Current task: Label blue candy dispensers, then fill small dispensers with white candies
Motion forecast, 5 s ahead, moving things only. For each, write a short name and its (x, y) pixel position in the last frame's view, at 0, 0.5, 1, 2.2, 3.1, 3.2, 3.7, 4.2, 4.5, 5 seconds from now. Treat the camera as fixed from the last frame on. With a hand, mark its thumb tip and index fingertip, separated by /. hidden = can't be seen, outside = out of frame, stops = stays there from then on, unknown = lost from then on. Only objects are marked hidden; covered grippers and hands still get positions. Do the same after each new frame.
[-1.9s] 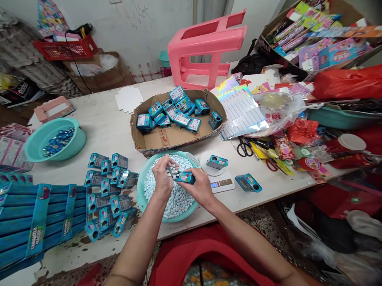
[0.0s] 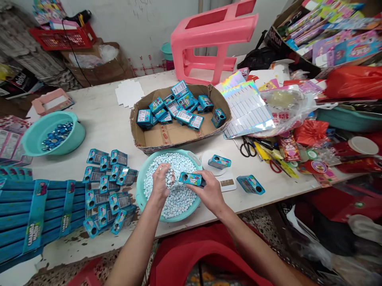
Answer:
small blue candy dispenser: (192, 180) (184, 182) (184, 179) (183, 181) (215, 206) (215, 206) (211, 203) stops
small blue candy dispenser: (219, 162) (219, 162) (219, 162) (219, 162) (219, 162) (222, 161) (209, 172) (197, 176) (195, 174) (200, 178)
left hand: (171, 166)/(171, 168) (162, 159)/(162, 160) (164, 157)/(164, 160) (187, 165)/(185, 174) (210, 164)/(210, 157) (223, 164)/(225, 155) (194, 158)/(203, 156) (175, 161)/(180, 163) (177, 162)/(182, 163) (176, 167)/(174, 163)
right hand: (188, 185)/(192, 175) (176, 185)/(180, 175) (176, 183)/(180, 173) (182, 183)/(184, 177) (222, 210)/(224, 201) (220, 210)/(222, 201) (213, 177)/(216, 166) (195, 181)/(198, 171) (195, 182)/(199, 172) (199, 186)/(204, 175)

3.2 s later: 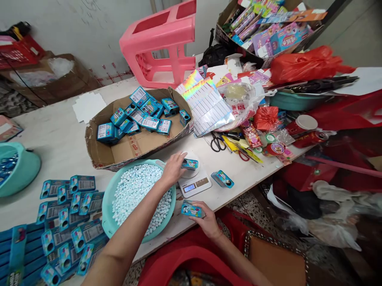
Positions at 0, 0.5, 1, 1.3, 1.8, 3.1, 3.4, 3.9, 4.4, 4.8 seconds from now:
small blue candy dispenser: (190, 164) (173, 181) (163, 187) (161, 186) (166, 188) (148, 187) (145, 186) (75, 178) (91, 179) (91, 179)
left hand: (186, 169)/(186, 160) (144, 174)/(157, 169) (133, 178)/(138, 179) (134, 180)/(139, 180) (130, 186)/(132, 181) (119, 195)/(126, 189) (129, 204)/(128, 180) (77, 177)/(57, 176) (114, 181)/(112, 176) (161, 197)/(162, 188)
right hand: (190, 218)/(191, 207) (169, 188)/(172, 175) (152, 197)/(156, 184) (152, 198)/(157, 186) (157, 201)/(164, 187) (145, 197)/(152, 183) (141, 196)/(148, 183) (219, 178)/(230, 169) (220, 182)/(227, 177) (221, 176)/(225, 174)

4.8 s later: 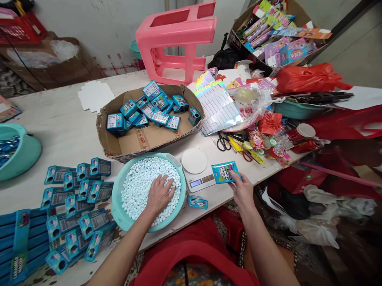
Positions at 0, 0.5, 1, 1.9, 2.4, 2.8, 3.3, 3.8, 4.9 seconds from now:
small blue candy dispenser: (224, 172) (226, 182) (222, 189) (159, 187) (162, 187) (161, 186) (164, 186) (169, 182) (162, 192)
handful of white candies: hidden (153, 174) (146, 181) (141, 181) (144, 184) (142, 184) hidden hidden hidden
left hand: (174, 189)/(175, 181) (159, 171)/(157, 172) (144, 172)/(147, 173) (137, 167)/(140, 172) (139, 166)/(142, 172) (139, 166)/(142, 170) (144, 168)/(149, 170) (162, 179)/(161, 176) (137, 172)/(140, 173)
right hand: (233, 172)/(235, 171) (223, 188)/(232, 173) (226, 193)/(231, 185) (157, 194)/(159, 183) (156, 192)/(158, 181) (157, 192)/(159, 181) (158, 192)/(160, 181) (171, 190)/(173, 177) (158, 196)/(160, 185)

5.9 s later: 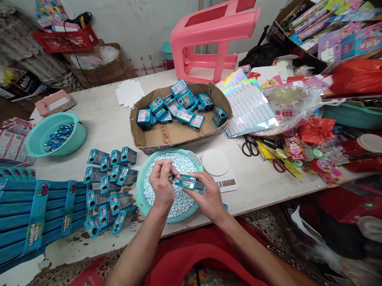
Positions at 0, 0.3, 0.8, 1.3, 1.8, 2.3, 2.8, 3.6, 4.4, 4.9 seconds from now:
small blue candy dispenser: (189, 183) (186, 182) (196, 180) (186, 186) (189, 177) (223, 164) (221, 161) (221, 161) (202, 170) (219, 163)
left hand: (170, 162)/(173, 164) (167, 161)/(172, 162) (182, 176)/(181, 177) (167, 161)/(170, 172) (170, 156)/(176, 167) (174, 170)/(170, 168) (178, 177)/(172, 171) (176, 171)/(176, 171) (179, 160)/(186, 160) (184, 162)/(184, 163)
right hand: (184, 189)/(187, 177) (183, 188)/(186, 176) (199, 187)/(202, 175) (184, 190)/(186, 180) (187, 183)/(189, 172) (224, 169)/(230, 162) (236, 170)/(240, 163) (238, 180)/(239, 178) (202, 176)/(201, 166) (224, 168)/(227, 162)

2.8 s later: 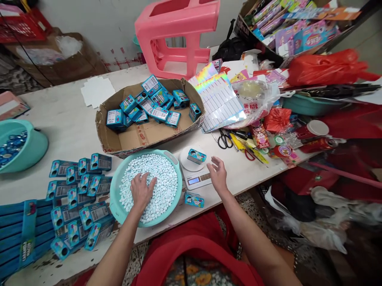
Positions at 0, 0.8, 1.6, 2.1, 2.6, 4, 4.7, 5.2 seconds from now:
small blue candy dispenser: (194, 200) (194, 200) (194, 200) (194, 200) (194, 200) (194, 200) (196, 200) (197, 158)
small blue candy dispenser: (196, 156) (196, 156) (173, 170) (194, 159) (196, 156) (196, 156) (185, 152) (98, 206)
left hand: (154, 179)/(148, 173) (150, 174)/(152, 173) (151, 162)/(159, 161) (154, 164)/(157, 164) (160, 167)/(161, 167) (195, 155)/(193, 151) (176, 159)/(173, 159) (101, 209)/(99, 217)
right hand: (209, 165)/(213, 158) (212, 174)/(213, 171) (171, 177)/(169, 167) (196, 165)/(200, 158) (209, 166)/(214, 157) (229, 190)/(229, 187) (196, 204)/(195, 197) (193, 162)/(197, 154)

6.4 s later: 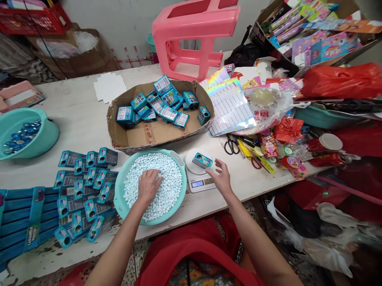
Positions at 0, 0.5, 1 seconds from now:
small blue candy dispenser: (202, 161) (203, 161) (183, 175)
left hand: (161, 176)/(160, 173) (161, 168)/(165, 169) (161, 169)/(167, 167)
right hand: (208, 170)/(215, 161) (203, 166)/(207, 160) (184, 180)/(186, 170)

